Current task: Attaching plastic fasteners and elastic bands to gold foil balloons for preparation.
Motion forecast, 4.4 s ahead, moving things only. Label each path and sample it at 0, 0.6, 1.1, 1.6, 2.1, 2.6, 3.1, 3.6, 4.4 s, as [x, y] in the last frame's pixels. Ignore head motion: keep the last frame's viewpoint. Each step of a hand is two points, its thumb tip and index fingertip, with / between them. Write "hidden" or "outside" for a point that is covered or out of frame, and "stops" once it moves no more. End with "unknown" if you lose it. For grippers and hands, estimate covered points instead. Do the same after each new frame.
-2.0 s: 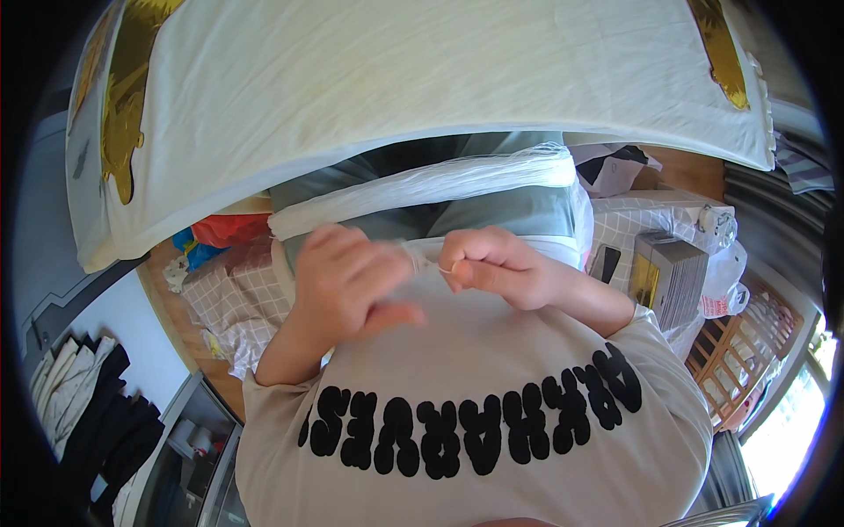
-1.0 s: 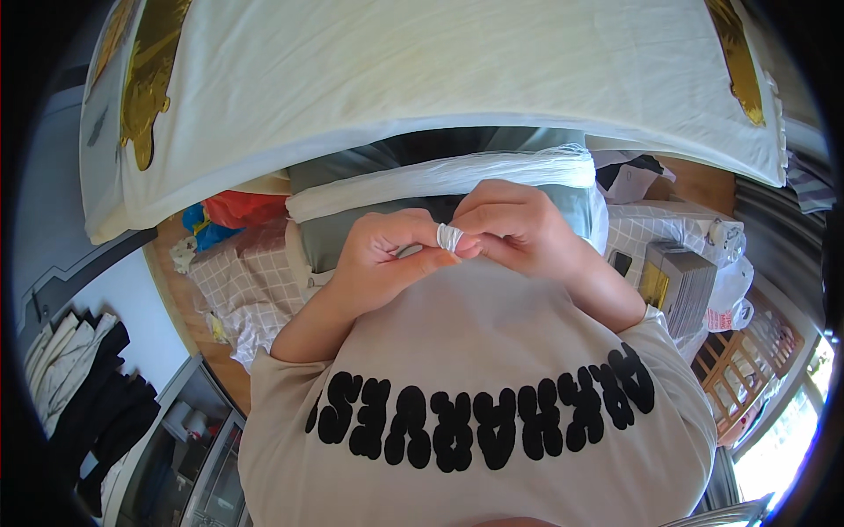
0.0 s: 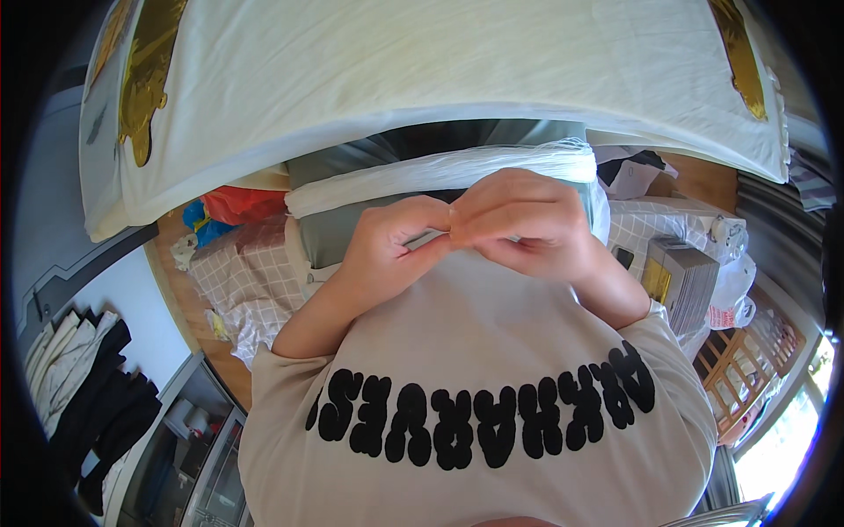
white elastic band: [451, 219] [455, 216] [462, 233] [455, 231] [455, 221] [495, 169] [783, 120] hidden hidden
left hand: [454, 241]/[460, 224] [452, 241]/[450, 228] [464, 254]/[461, 238] [457, 250]/[428, 231] [450, 240]/[421, 206] [434, 199]/[416, 170] [413, 201]/[401, 187] [422, 209]/[413, 197] [376, 189]/[376, 179]
right hand: [470, 243]/[465, 235] [486, 233]/[478, 227] [478, 237]/[475, 227] [483, 226]/[477, 211] [475, 227]/[469, 216] [515, 169]/[511, 167] [789, 132]/[788, 128] [776, 93]/[773, 91] unknown

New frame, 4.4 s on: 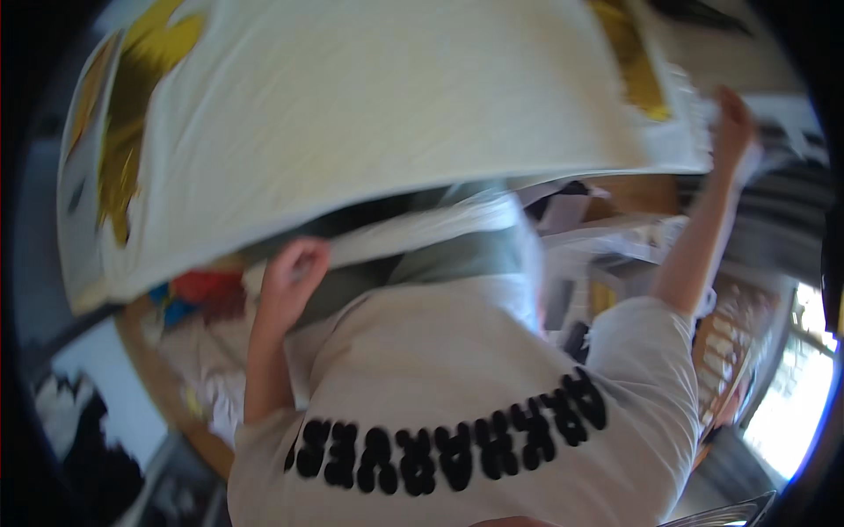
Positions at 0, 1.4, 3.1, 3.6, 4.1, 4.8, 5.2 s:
white elastic band: hidden hidden [262, 264] [286, 260] [414, 306] [389, 270] [370, 310]
left hand: [322, 261]/[321, 253] [331, 255]/[329, 252] [123, 322]/[135, 323] [134, 330]/[144, 326] [205, 386]/[199, 380] [377, 296]/[380, 305] [391, 320]/[375, 307]
right hand: [719, 96]/[720, 89] [425, 248]/[416, 238] unknown

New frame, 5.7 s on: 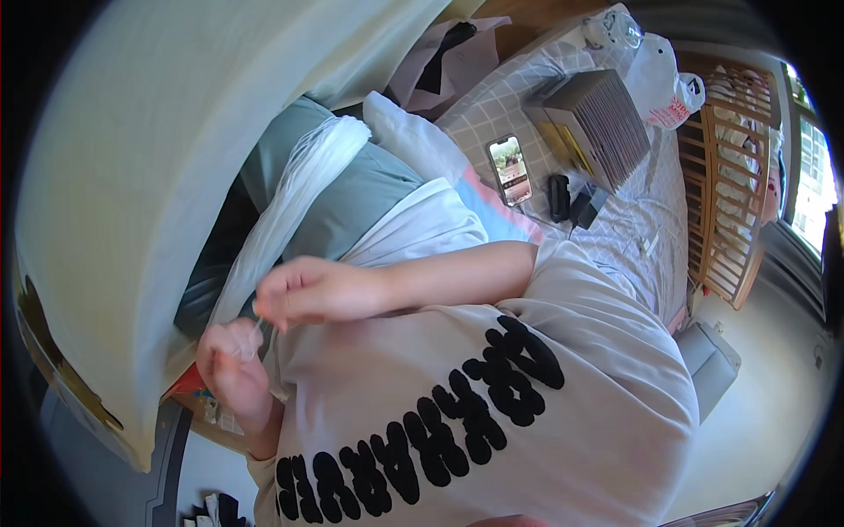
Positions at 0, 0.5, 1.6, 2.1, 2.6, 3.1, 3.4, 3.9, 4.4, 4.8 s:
white elastic band: [248, 343] [230, 297] [246, 306] [231, 332] [219, 343] [219, 319] [222, 319] [235, 335] [229, 317] [227, 327]
left hand: [216, 347]/[231, 362] [208, 308]/[237, 294] [239, 309]/[248, 316] [199, 321]/[225, 344] [194, 379]/[230, 350] [202, 355]/[232, 314] [211, 360]/[235, 308] [202, 398]/[250, 349] [201, 355]/[235, 320] [186, 373]/[241, 342]
right hand: [265, 315]/[280, 332] [278, 345]/[286, 331] [249, 289]/[257, 306] [272, 335]/[277, 328] [253, 336]/[270, 348] [258, 330]/[267, 339] [253, 331]/[269, 343] [246, 324]/[259, 323] [255, 317]/[266, 319] [257, 315]/[270, 326]

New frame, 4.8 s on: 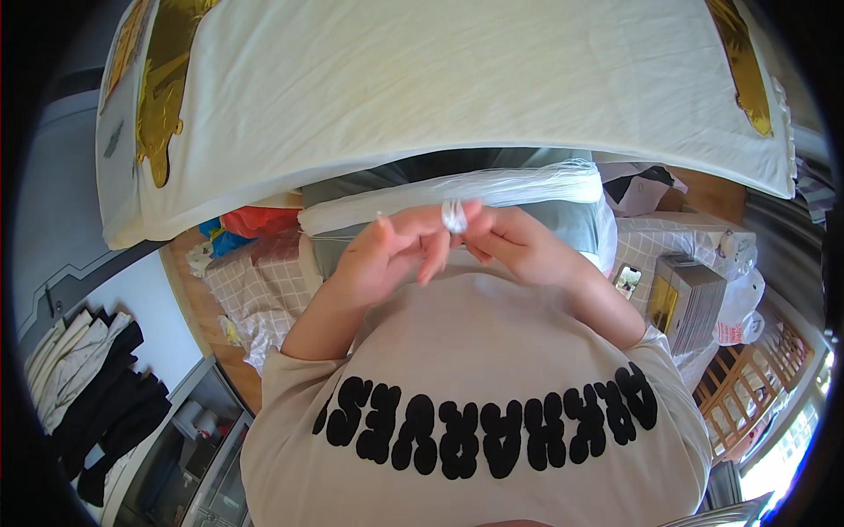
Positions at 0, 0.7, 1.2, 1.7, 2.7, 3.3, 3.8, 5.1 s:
white elastic band: [454, 216] [480, 203] [462, 234] [469, 245] [467, 210] [488, 243] [490, 249] [484, 222]
left hand: [393, 208]/[467, 242] [440, 208]/[487, 219] [402, 244]/[480, 244] [420, 245]/[457, 255] [465, 220]/[482, 205] [481, 258]/[488, 245] [486, 265]/[468, 245] [482, 239]/[463, 207]
right hand: [472, 233]/[466, 251] [501, 256]/[495, 263] [517, 248]/[510, 264] [512, 241]/[506, 255] [491, 238]/[480, 227] [495, 251]/[501, 237] [511, 253]/[519, 241] [503, 222]/[497, 205]

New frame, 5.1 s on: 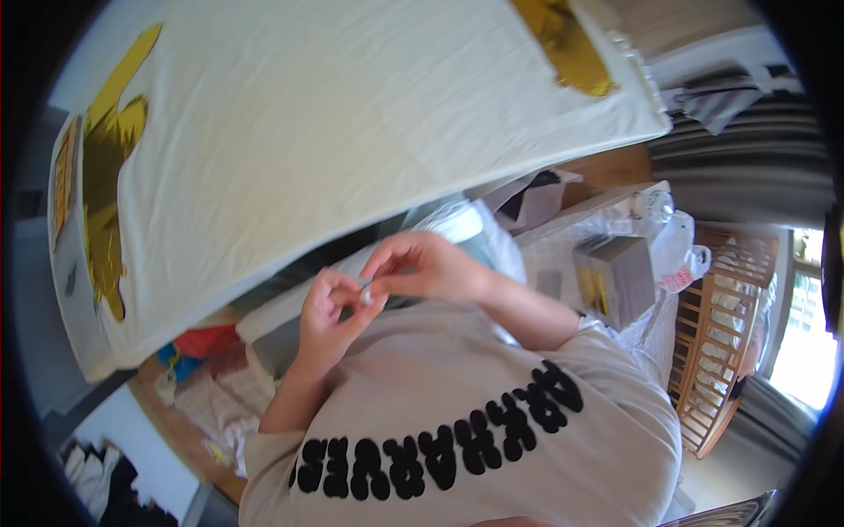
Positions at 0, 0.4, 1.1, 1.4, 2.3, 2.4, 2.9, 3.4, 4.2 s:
white elastic band: [367, 294] [489, 202] [630, 60] [628, 59] hidden hidden hidden hidden hidden
left hand: [372, 307]/[349, 286] [356, 315]/[350, 287] [337, 298]/[332, 296] [330, 295]/[329, 294] outside/[427, 457] outside outside [301, 315]/[287, 282] [303, 318]/[287, 305]
right hand: [379, 289]/[369, 277] [508, 199]/[510, 194] [634, 63]/[638, 61] [635, 61]/[634, 59] [640, 74]/[640, 66] [634, 75]/[635, 67] [631, 71]/[633, 67] [549, 215]/[550, 206] [438, 251]/[436, 234]

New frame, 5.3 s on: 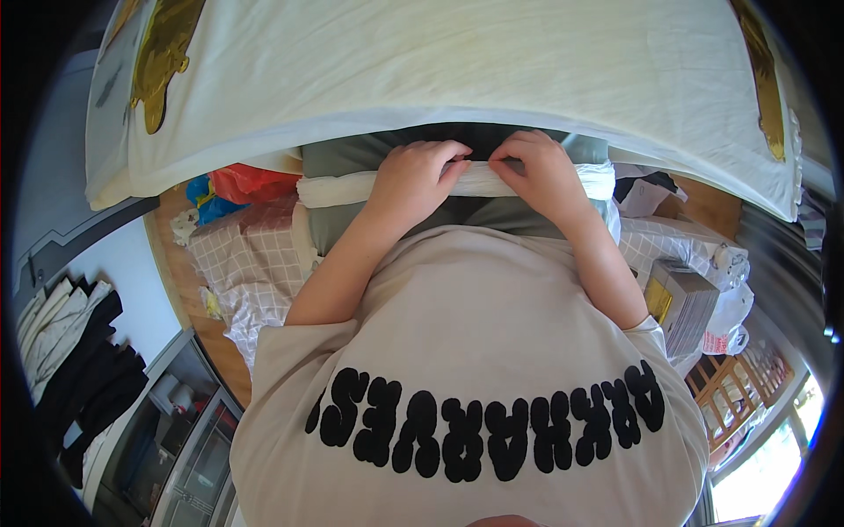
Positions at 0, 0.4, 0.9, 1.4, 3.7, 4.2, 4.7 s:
white elastic band: hidden [481, 160] [475, 156] [542, 218] [523, 225] [521, 262] [496, 216]
left hand: [466, 164]/[462, 154] [474, 167]/[465, 161] [479, 153]/[474, 140] [465, 234]/[481, 204] [251, 238]/[253, 247] [470, 307]/[504, 230] [462, 239]/[454, 256]
right hand: [504, 163]/[501, 158] [502, 162]/[498, 156] [507, 155]/[506, 149] [399, 299]/[391, 292] unknown

